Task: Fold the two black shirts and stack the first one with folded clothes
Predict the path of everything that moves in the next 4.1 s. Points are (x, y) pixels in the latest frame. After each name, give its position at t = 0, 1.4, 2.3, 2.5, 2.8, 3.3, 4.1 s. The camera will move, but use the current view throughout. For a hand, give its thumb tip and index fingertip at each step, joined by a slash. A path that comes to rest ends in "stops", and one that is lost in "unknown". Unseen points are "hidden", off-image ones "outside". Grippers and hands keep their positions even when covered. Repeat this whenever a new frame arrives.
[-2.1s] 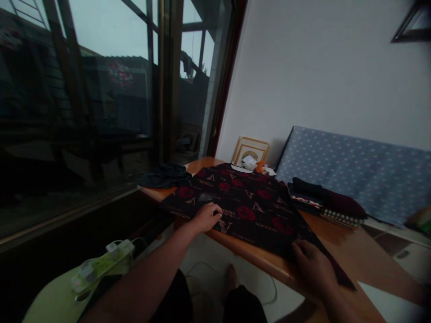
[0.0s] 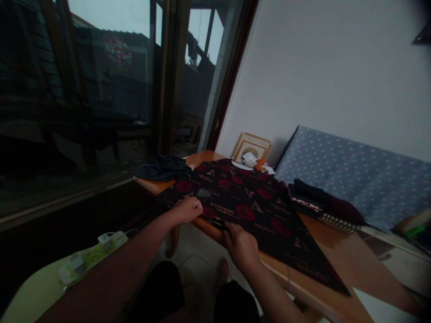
black shirt with red and gold print: (236, 197) (234, 199) (232, 199) (231, 197) (226, 194) (226, 195) (231, 195)
left hand: (202, 210)/(201, 215) (197, 225)/(203, 219) (190, 229)/(196, 221) (191, 229)/(196, 221) (191, 229)/(196, 222) (164, 207)/(158, 198) (195, 208)/(195, 205)
right hand: (228, 233)/(225, 224) (230, 237)/(229, 239) (218, 210)/(218, 205) (215, 208)/(217, 201) (217, 204)/(223, 197) (219, 205)/(225, 198) (238, 210)/(242, 206)

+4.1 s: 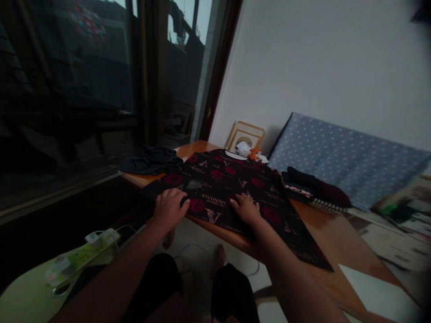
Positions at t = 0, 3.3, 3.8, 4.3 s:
left hand: (187, 202)/(187, 198) (212, 152)/(210, 153) (209, 156)/(206, 156) (205, 154)/(202, 156)
right hand: (232, 200)/(236, 196) (224, 170)/(226, 168) stops

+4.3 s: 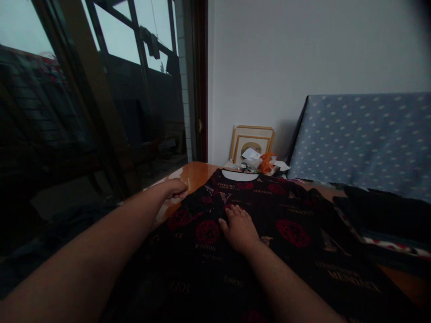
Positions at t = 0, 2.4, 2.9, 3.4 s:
left hand: (189, 189)/(186, 193) (194, 178)/(189, 172) unknown

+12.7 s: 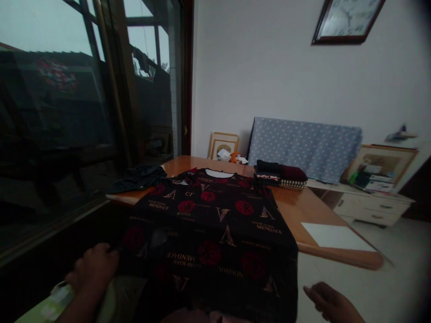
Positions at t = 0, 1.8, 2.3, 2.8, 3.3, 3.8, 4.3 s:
black shirt with red and gold print: (205, 224) (208, 202) (209, 204) (210, 207) (210, 208) (212, 204) (212, 205)
left hand: (116, 248)/(110, 247) (256, 189)/(254, 187) (260, 191)/(255, 186) (261, 191)/(255, 186) (254, 195)/(254, 186) (252, 190)/(254, 186) (255, 181)/(253, 189)
right hand: (308, 281)/(315, 296) (264, 184)/(265, 184) unknown

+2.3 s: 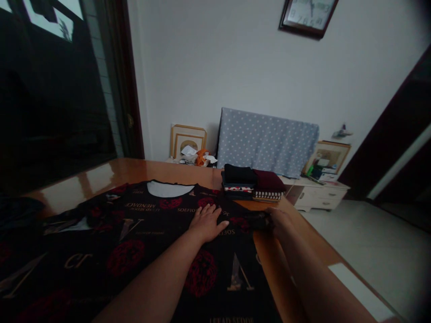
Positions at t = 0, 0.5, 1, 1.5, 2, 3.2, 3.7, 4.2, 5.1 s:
black shirt with red and gold print: (133, 271) (137, 273) (136, 275) (135, 275) (135, 277) (135, 273) (134, 276) (133, 270) (142, 245)
left hand: (228, 222)/(221, 210) (229, 224)/(222, 210) (220, 227)/(220, 210) (217, 220)/(220, 210) (220, 207)/(218, 218) (219, 210)/(221, 209) (221, 218)/(220, 213) (216, 201)/(216, 201) (217, 190)/(218, 192)

